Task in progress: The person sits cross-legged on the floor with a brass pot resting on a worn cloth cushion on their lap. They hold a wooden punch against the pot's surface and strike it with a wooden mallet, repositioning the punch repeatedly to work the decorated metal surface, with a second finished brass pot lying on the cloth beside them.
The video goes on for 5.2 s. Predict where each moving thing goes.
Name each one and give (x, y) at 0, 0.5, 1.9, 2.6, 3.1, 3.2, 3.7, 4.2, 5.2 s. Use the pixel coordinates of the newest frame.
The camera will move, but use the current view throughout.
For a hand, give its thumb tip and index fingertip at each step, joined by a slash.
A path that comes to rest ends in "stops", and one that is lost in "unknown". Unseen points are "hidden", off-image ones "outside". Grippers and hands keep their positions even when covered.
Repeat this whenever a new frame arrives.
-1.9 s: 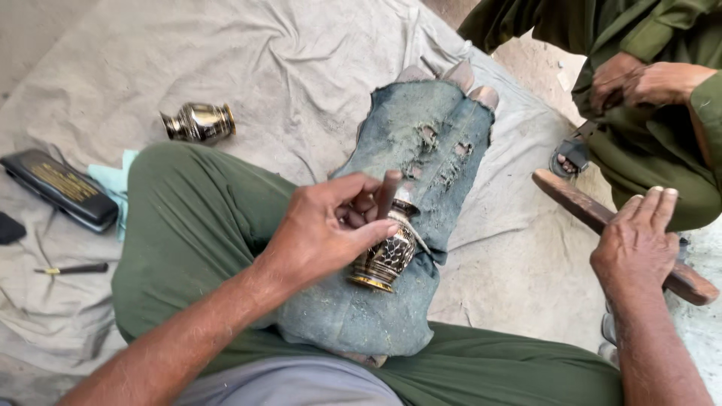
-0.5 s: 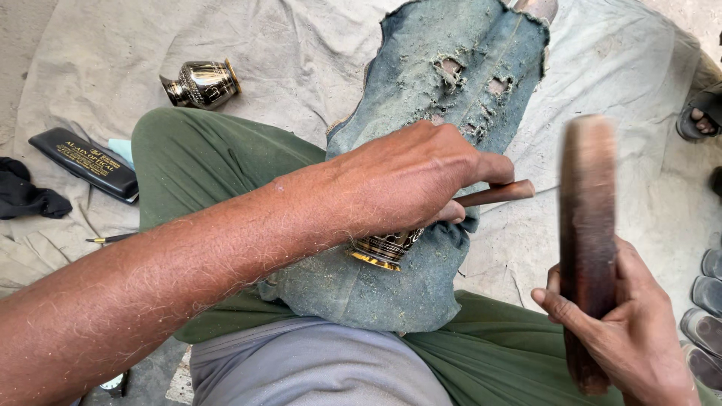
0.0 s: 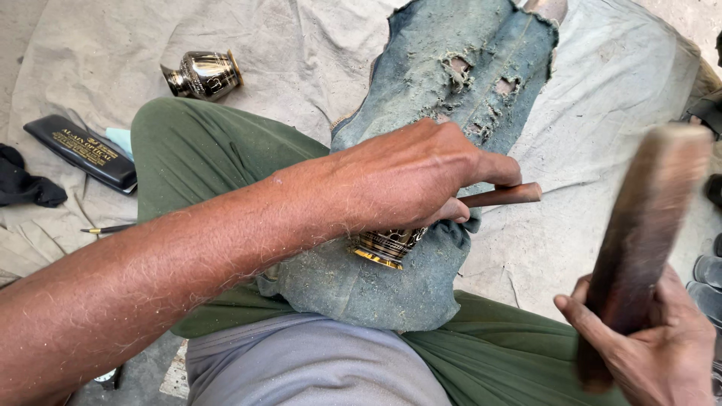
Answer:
wooden-handled punch: (493, 197) (493, 195) (500, 190) (492, 189) (471, 133) (469, 142) (464, 155) (471, 153) (482, 164)
dark wooden mallet stick: (634, 254) (633, 262) (624, 254) (672, 240) (697, 245) (701, 250) (607, 256) outside outside
left hand: (468, 228)/(515, 187) (466, 223)/(510, 183) (471, 220)/(519, 172) (465, 221)/(516, 163) (463, 187)/(490, 119) (459, 185)/(481, 113) (455, 202)/(481, 130) (460, 193)/(486, 122) (471, 205)/(507, 136)
right hand: (585, 299)/(601, 267) (601, 300)/(610, 251) (672, 266)/(642, 255) (598, 291)/(639, 253) (611, 287)/(652, 233) (615, 288)/(635, 232) (586, 279)/(581, 223) (707, 232)/(711, 204) (652, 215)/(658, 157)

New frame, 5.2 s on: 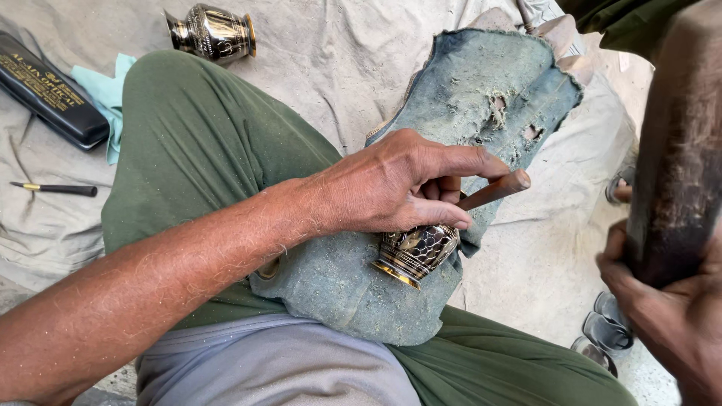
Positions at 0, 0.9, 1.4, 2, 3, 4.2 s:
wooden-handled punch: (486, 194) (485, 198) (490, 194) (490, 196) (478, 205) (491, 220)
dark wooden mallet stick: (679, 164) (643, 222) (712, 258) (688, 332) (616, 308) (616, 233)
left hand: (467, 229)/(516, 174) (468, 230)/(519, 175) (469, 229)/(516, 174) (472, 234)/(526, 179) (464, 239)/(508, 192) (470, 243)/(516, 199)
right hand: (601, 260)/(617, 214) (637, 279)/(653, 243) (640, 279)/(652, 250) (654, 280)/(680, 263) (569, 318)/(620, 272) (576, 290)/(595, 262)

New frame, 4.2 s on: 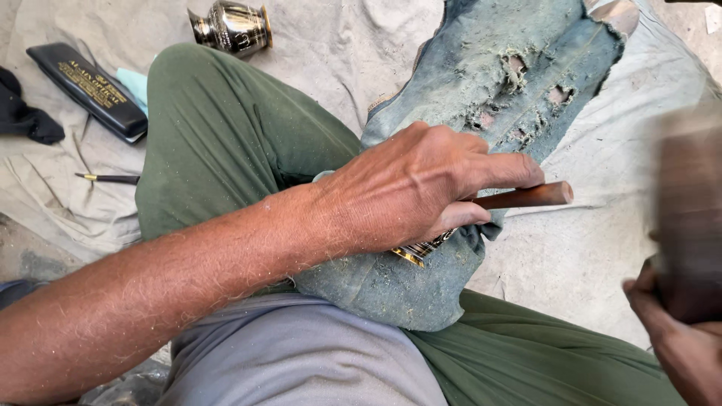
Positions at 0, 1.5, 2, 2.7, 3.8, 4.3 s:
wooden-handled punch: (514, 198) (505, 191) (500, 164) (506, 185) (516, 189) (515, 187)
dark wooden mallet stick: (690, 220) (649, 246) (652, 313) (660, 229) (629, 208) (687, 195)
left hand: (492, 225)/(543, 174) (488, 227)/(548, 174) (482, 201)/(508, 153) (483, 217)/(531, 167) (491, 219)/(545, 167) (492, 219)/(542, 168)
right hand: (638, 288)/(663, 255) (650, 290)/(667, 284) (575, 320)/(614, 292) (631, 260)/(642, 258) (616, 257)/(640, 235) (611, 263)/(641, 232)

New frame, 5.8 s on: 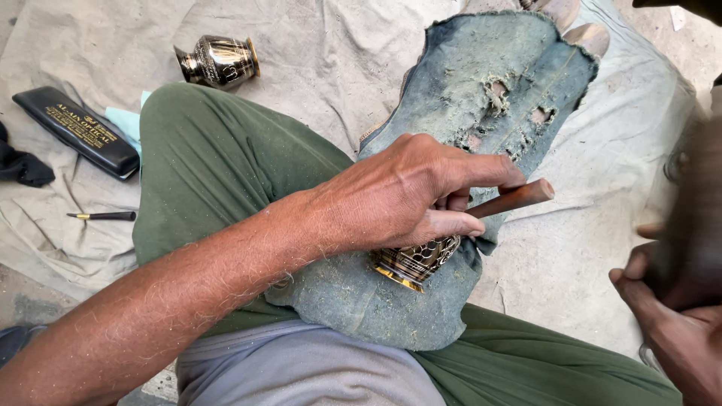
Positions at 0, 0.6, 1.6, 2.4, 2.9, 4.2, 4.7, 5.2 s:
wooden-handled punch: (503, 202) (510, 204) (515, 200) (510, 203) (515, 199) (513, 189) (499, 189) (499, 177)
dark wooden mallet stick: (694, 231) (710, 252) outside outside outside (718, 333) (693, 297) (694, 308)
left hand: (484, 240)/(531, 181) (487, 242)/(533, 182) (494, 241)/(540, 177) (492, 244)/(536, 181) (492, 237)/(538, 175) (496, 231)/(537, 168) (483, 218)/(518, 169) (483, 211)/(525, 163)
right hand: (628, 280)/(644, 261) (637, 273)/(651, 245) (637, 265)/(661, 238) (654, 285)/(673, 260) (673, 282)/(706, 250) (700, 295)/outside (676, 263)/(706, 250) (671, 271)/(695, 256)

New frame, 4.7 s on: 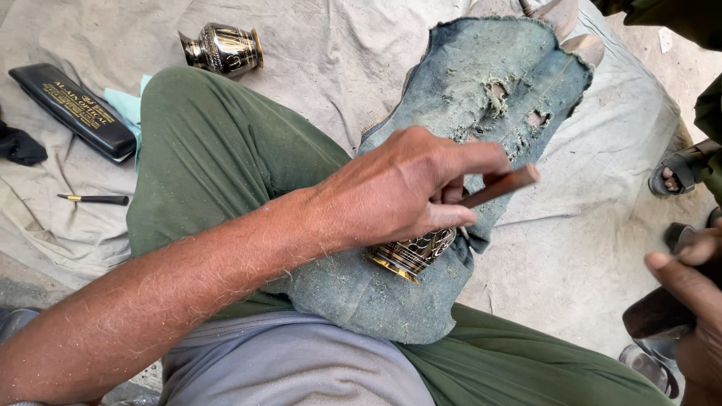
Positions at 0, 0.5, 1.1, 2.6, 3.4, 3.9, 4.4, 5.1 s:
wooden-handled punch: (493, 189) (494, 177) (489, 161) (481, 207) (453, 174) (467, 178) (471, 180) (471, 185)
dark wooden mallet stick: (671, 304) (672, 315) (683, 231) (587, 302) (601, 293) (644, 152) (663, 122) (669, 180)
left hand: (477, 217)/(513, 170) (476, 210)/(519, 165) (469, 194)/(505, 148) (450, 225)/(496, 200) (437, 212)/(463, 153) (455, 216)/(478, 147) (458, 218)/(475, 151) (460, 219)/(479, 164)
right hand: (656, 271)/(685, 260) (652, 279)/(674, 265) (606, 271)/(641, 243) (543, 297)/(576, 267) (585, 274)/(600, 249) (593, 254)/(612, 226) (611, 244)/(625, 240) (631, 242)/(655, 257)

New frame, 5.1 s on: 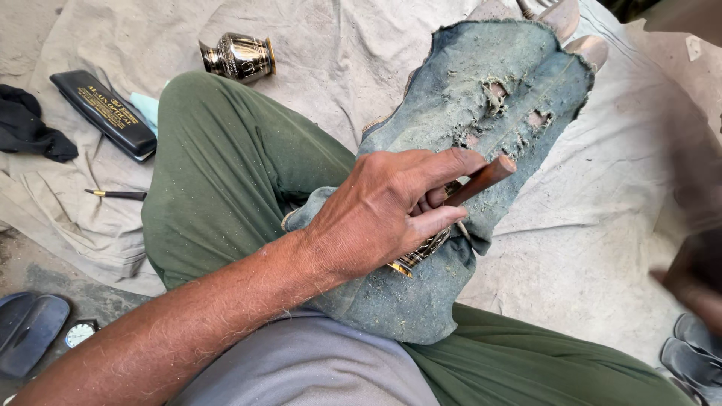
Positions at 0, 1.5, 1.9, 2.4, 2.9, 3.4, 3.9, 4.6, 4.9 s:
wooden-handled punch: (474, 186) (483, 193) (487, 191) (490, 192) stops
dark wooden mallet stick: (697, 192) (710, 186) outside (696, 226) (663, 230) (654, 233) outside (714, 350) (684, 218)
left hand: (463, 220)/(482, 165) (467, 230)/(493, 170) (470, 230)/(497, 169) (473, 229)/(500, 167) (475, 230)/(510, 169) (470, 223)/(511, 172) (476, 229)/(524, 177) (478, 226)/(513, 164) (478, 238)/(526, 175)
right hand: (656, 256)/(684, 274) (632, 299)/(648, 260) (644, 294)/(669, 284) (651, 299)/(676, 289) (663, 300)/(686, 289) (662, 301)/(686, 293) (683, 303)/(709, 292) (685, 293)/(720, 272) (688, 298)/(715, 245)

